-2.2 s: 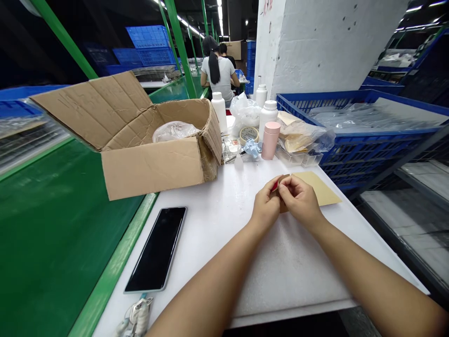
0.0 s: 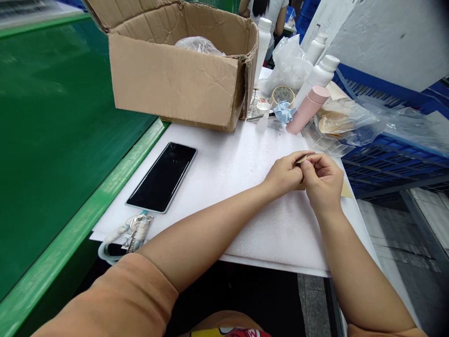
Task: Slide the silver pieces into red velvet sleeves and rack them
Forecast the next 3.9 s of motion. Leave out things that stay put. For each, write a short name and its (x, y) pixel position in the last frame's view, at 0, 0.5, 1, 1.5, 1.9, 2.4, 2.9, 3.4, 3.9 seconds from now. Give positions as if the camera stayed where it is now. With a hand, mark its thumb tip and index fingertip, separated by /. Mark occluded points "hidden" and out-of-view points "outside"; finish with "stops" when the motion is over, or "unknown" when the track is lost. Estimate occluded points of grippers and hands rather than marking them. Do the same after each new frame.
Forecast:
red velvet piece: (301, 164) (301, 164) (300, 164) (300, 164) (300, 164) (300, 164) (300, 165) (301, 164) (291, 171)
tan backing paper: (302, 172) (301, 172) (301, 171) (301, 172) (301, 172) (301, 172) (300, 172) (301, 170) (292, 174)
left hand: (303, 170)/(317, 156) (303, 170)/(317, 156) (303, 171)/(318, 157) (303, 171)/(318, 159) (303, 171)/(317, 157) (303, 171)/(316, 159) (303, 172)/(317, 160) (303, 166)/(309, 149) (281, 145)/(281, 138)

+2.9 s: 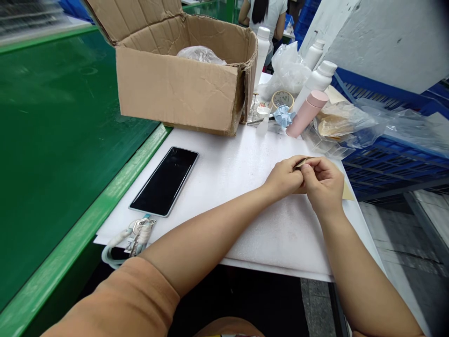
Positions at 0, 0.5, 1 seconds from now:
red velvet piece: (300, 168) (302, 167) (292, 174)
left hand: (303, 174)/(317, 163) (303, 169)/(309, 152) (281, 149)/(281, 142)

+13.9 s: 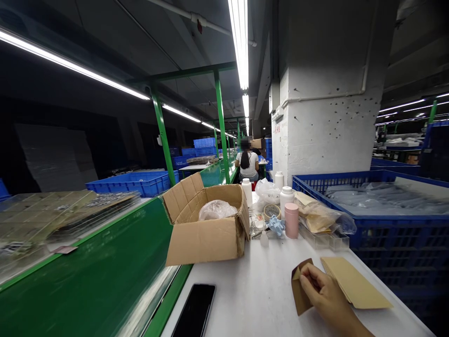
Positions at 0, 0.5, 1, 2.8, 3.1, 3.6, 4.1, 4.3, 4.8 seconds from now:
red velvet piece: (300, 287) (306, 286) (312, 269) (264, 242) (277, 253) (281, 255) (279, 255) (281, 253) (305, 254)
tan backing paper: (302, 289) (307, 288) (314, 272) (365, 229) (327, 215) (317, 217) (319, 218) (319, 218) hidden
right hand: (300, 277)/(305, 287) (306, 271)/(311, 283) (315, 259)/(318, 268) (367, 236)/(360, 230) (330, 223)/(321, 218) (316, 206)/(320, 209) (338, 212)/(332, 210) (344, 234)/(339, 231) (322, 263)/(318, 260)

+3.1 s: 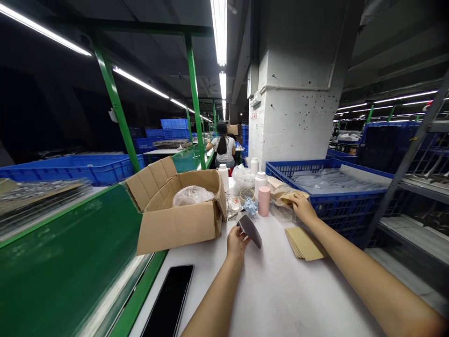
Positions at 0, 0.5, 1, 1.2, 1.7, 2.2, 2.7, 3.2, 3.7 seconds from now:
red velvet piece: (250, 231) (253, 233) (252, 233) (253, 231) (274, 229) (292, 240) stops
left hand: (240, 227)/(241, 227) (244, 228)/(243, 229) (244, 226)/(244, 226) (246, 227)/(248, 228) (279, 279)/(273, 267) (193, 300)/(181, 270) (189, 309)/(175, 272) (185, 302)/(165, 267) (177, 321)/(163, 286)
right hand: (293, 203)/(287, 199) (284, 190)/(286, 192) (300, 194)/(296, 193) (303, 210)/(299, 208) (286, 234)/(284, 232) (299, 244)/(297, 240) (300, 245)/(297, 239) (299, 245)/(297, 241) (300, 246)/(298, 244)

